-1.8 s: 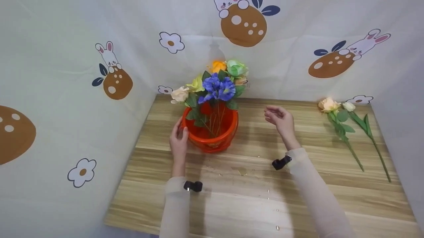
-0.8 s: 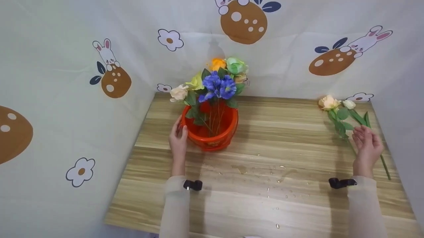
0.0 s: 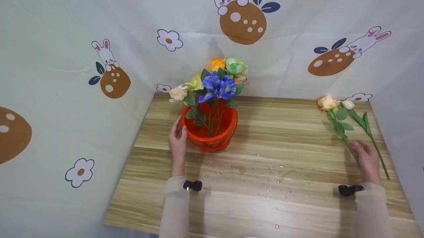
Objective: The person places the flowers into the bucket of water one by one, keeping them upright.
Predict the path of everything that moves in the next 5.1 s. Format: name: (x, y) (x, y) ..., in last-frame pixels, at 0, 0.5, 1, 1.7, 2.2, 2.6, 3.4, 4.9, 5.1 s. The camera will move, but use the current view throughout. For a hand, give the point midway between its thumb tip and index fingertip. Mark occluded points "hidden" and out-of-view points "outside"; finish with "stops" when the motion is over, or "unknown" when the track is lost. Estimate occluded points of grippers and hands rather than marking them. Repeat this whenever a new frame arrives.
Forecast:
peach rose with leafy stem: (338, 124) (332, 128) (331, 130) (337, 127) (336, 118) (333, 112) (284, 88) (202, 95) (202, 95)
right hand: (352, 143) (334, 146) (330, 148) (324, 143) (323, 137) (319, 133) (268, 115) (228, 116) (239, 117)

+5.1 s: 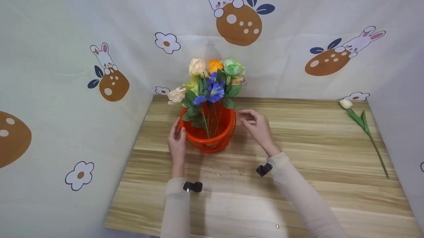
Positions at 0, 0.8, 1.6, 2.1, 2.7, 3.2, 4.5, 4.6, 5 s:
white tulip: (367, 132) (367, 132) (367, 132) (357, 132) (347, 131) (346, 131) (313, 105) (303, 100) (255, 86)
right hand: (237, 118) (307, 130) (373, 144) (359, 148) (342, 141) (340, 142) (302, 117) (293, 114) (246, 103)

